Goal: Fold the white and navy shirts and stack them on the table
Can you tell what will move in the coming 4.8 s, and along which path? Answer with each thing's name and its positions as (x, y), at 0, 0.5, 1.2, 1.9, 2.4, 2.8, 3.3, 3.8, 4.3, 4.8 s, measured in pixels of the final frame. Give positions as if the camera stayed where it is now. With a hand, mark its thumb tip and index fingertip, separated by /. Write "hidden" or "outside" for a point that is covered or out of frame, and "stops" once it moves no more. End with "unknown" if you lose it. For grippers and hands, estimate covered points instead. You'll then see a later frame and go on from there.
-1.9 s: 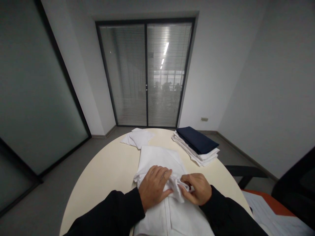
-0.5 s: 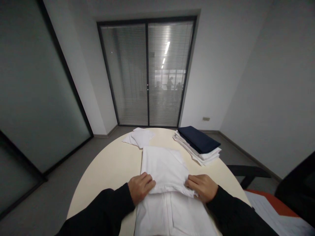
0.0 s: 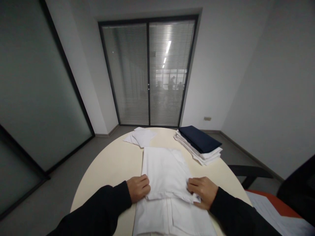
white garment, partly folded: (167, 187) (168, 186) (168, 184) (168, 179) (168, 178) (168, 178) (167, 179) (167, 181) (167, 174) (167, 173)
left hand: (150, 193)/(145, 193) (149, 168)/(144, 160) (150, 158)/(150, 158) (152, 152)/(151, 144) (156, 167)/(151, 150) (156, 193)/(158, 179) (155, 185)/(157, 180) (155, 186)/(158, 182) (153, 176)/(160, 172) (157, 175)/(161, 173)
right hand: (191, 201)/(193, 196) (182, 158)/(184, 158) unknown

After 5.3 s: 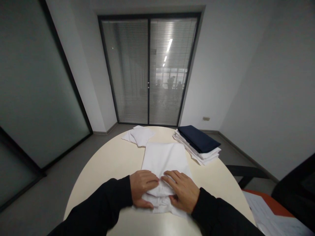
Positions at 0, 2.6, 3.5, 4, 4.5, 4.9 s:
white garment, partly folded: (165, 176) (166, 183) (167, 184) (168, 184) (168, 180) (169, 181)
left hand: (154, 209)/(160, 186) (152, 147)/(154, 149) (155, 153)/(153, 150) (152, 155)/(152, 150) (154, 158)/(154, 154) (157, 184)/(160, 169)
right hand: (175, 197)/(162, 178) (183, 150)/(181, 155) unknown

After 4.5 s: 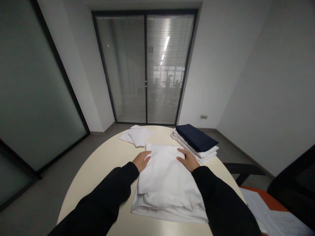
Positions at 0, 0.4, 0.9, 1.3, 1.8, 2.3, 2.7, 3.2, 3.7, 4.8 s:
white garment, partly folded: (166, 181) (167, 181) (167, 175) (166, 173) (165, 173) (164, 173) (164, 173) (164, 173) (164, 173) (164, 179)
left hand: (152, 159)/(152, 154) (154, 186)/(158, 170) (152, 189)/(153, 183) (152, 181)/(149, 180) (152, 188)/(149, 179) (152, 181)/(149, 179) (151, 183)/(146, 186) (148, 180)/(146, 183) (147, 169)/(145, 152) (148, 166)/(151, 159)
right hand: (178, 158)/(178, 150) (179, 157)/(179, 150) (180, 153)/(180, 148) (170, 197)/(169, 180) (184, 191)/(179, 186) (183, 191)/(178, 187) (179, 196)/(175, 193) (175, 198)/(173, 197) (177, 168)/(184, 156) (179, 166)/(177, 161)

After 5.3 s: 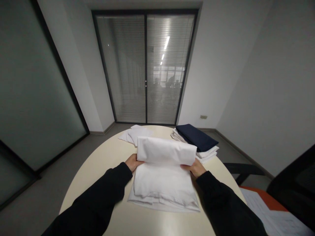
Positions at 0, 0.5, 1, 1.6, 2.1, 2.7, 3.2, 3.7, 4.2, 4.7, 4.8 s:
white garment, partly folded: (164, 173) (165, 181) (165, 184) (167, 180) (167, 180) (163, 180) (165, 180) (166, 177) (168, 176) (166, 174) (166, 174)
left hand: (146, 164)/(148, 160) (143, 165)/(139, 166) (143, 165)/(140, 167) (155, 168)/(159, 157) (154, 182)/(162, 166) (160, 195)/(161, 164) (159, 195)/(163, 168) (165, 190)/(163, 161) (160, 174)/(160, 158) (149, 161)/(148, 152) (148, 160)/(147, 152)
right hand: (180, 167)/(178, 159) (183, 169)/(183, 170) (183, 169)/(181, 170) (181, 167)/(185, 171) (183, 167)/(175, 167) (164, 193)/(162, 167) (167, 178)/(169, 162) (172, 165)/(175, 158) (181, 161)/(180, 164) (181, 167)/(178, 161) (182, 169)/(178, 160)

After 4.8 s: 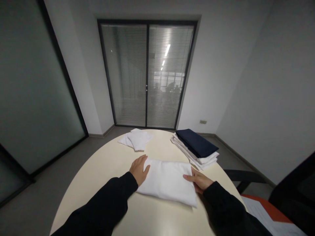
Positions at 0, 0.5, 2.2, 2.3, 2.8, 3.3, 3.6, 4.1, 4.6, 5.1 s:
white garment, partly folded: (166, 180) (177, 160) hidden (195, 138) stops
white button-up shirt: (136, 139) (136, 139) (136, 139) (136, 139) (136, 139) (139, 143) (150, 150) (161, 157) (157, 155) (155, 162)
left hand: (148, 165)/(147, 157) (146, 163)/(148, 164) (147, 164)/(148, 164) (147, 164)/(148, 163) (144, 156)/(144, 152) (149, 160)/(151, 157) (154, 167)/(159, 163) (149, 159)/(149, 158) (150, 150)/(154, 147) (158, 160)/(149, 141)
right hand: (183, 176)/(179, 166) (195, 157)/(194, 146) unknown

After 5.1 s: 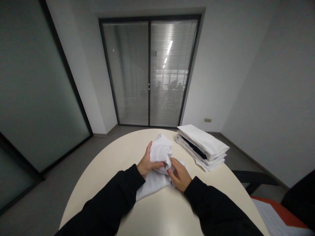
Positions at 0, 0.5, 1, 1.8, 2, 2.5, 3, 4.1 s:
white button-up shirt: (159, 164) (156, 166) (160, 167) (164, 161) (164, 160) (164, 175) (163, 184) (160, 184)
left hand: (163, 163)/(153, 142) (144, 143)/(149, 144) (157, 164)/(151, 147) (156, 180)/(154, 171) (152, 170)/(151, 171) (123, 154)/(124, 150) (145, 178)/(145, 173) unknown
right hand: (169, 170)/(165, 167) (167, 174)/(162, 164) (172, 165)/(172, 164) (169, 183)/(164, 180) (175, 175)/(168, 173) (196, 162)/(191, 162) (180, 185)/(173, 175) (172, 182)/(171, 177)

